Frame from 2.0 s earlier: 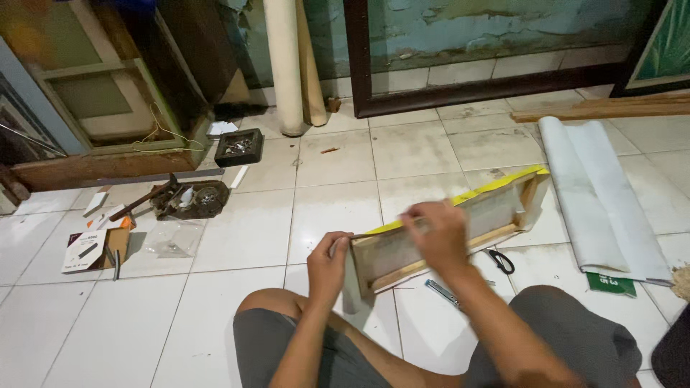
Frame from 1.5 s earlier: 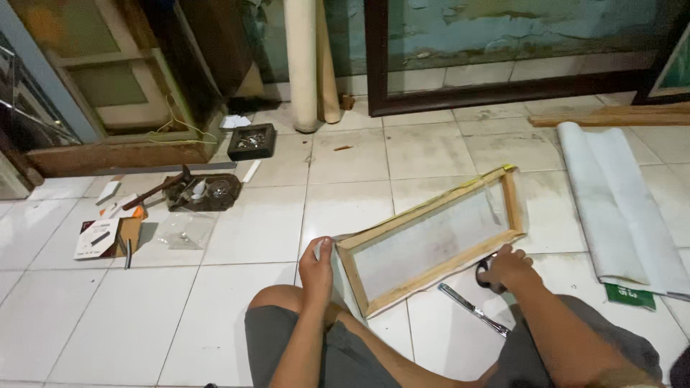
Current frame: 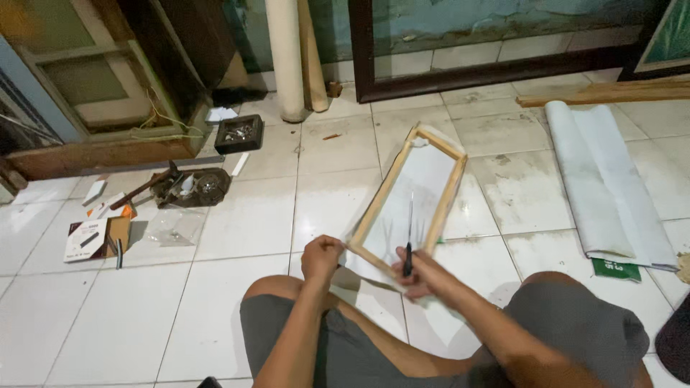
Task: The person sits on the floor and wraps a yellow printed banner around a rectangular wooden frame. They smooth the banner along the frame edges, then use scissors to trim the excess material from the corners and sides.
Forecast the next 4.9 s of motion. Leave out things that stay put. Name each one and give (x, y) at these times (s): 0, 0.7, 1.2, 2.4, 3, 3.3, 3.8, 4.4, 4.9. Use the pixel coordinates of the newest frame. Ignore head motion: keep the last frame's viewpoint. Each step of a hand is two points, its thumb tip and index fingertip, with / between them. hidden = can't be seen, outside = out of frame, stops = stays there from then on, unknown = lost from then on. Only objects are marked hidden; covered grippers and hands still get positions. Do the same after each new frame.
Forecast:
wooden frame wrapped in yellow banner: (410, 205) (423, 197) (423, 198) (410, 193) (412, 198) stops
black-handled scissors: (409, 242) (349, 222) (336, 222) (371, 222) (388, 216) stops
right hand: (392, 245)/(402, 258) (363, 240)/(373, 218) (354, 237)/(358, 223) (392, 229)/(391, 205) (418, 213)/(410, 190) (417, 217)/(410, 198) (408, 223)/(401, 204) (408, 219)/(398, 199) (412, 212)/(402, 194)

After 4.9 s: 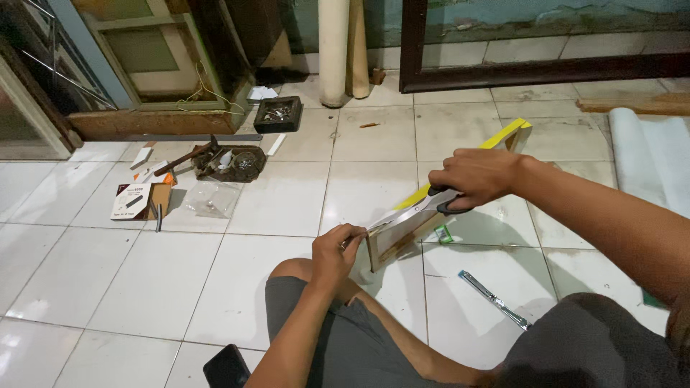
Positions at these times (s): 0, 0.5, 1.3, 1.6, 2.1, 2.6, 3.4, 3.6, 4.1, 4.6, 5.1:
wooden frame wrapped in yellow banner: (447, 193) (450, 192) (450, 187) (445, 188) (443, 189) (442, 187) (438, 188) (437, 186) (426, 190) (445, 189) (470, 166)
black-handled scissors: (422, 208) (415, 207) (405, 209) (394, 208) (384, 207) (369, 208) (345, 215) (341, 214) (346, 181) (515, 203) (507, 240)
left hand: (363, 236)/(364, 236) (371, 236)/(369, 224) (357, 226)/(361, 226) (353, 229)/(358, 229) (353, 225)/(351, 228) (334, 214)/(336, 218) (324, 211)/(328, 215) (325, 208)/(328, 214) (228, 181)/(248, 186) (371, 214)/(365, 205) (377, 207)/(377, 204)
right hand: (450, 208)/(442, 188) (441, 216)/(431, 196) (427, 220)/(416, 198) (410, 226)/(396, 200) (404, 223)/(390, 200) (394, 217)/(383, 200) (374, 226)/(361, 209) (368, 231)/(350, 211) (367, 213)/(365, 194) (508, 197)/(510, 217) (493, 256)/(503, 256)

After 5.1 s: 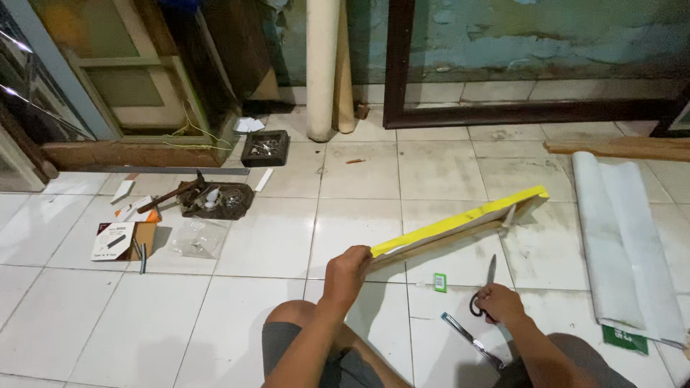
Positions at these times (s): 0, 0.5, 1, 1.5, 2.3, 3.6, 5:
left hand: (369, 262)/(369, 261) (368, 256)/(366, 256) (364, 255)/(359, 255) (366, 264)/(361, 256) (349, 260)/(351, 253) (359, 268)/(363, 262) (354, 270)/(359, 252)
right hand: (476, 300)/(484, 300) (373, 243)/(376, 258) (379, 253)/(377, 235) (375, 240)/(373, 239) (365, 248)/(364, 240) (360, 248)/(359, 245) (364, 245)/(358, 241)

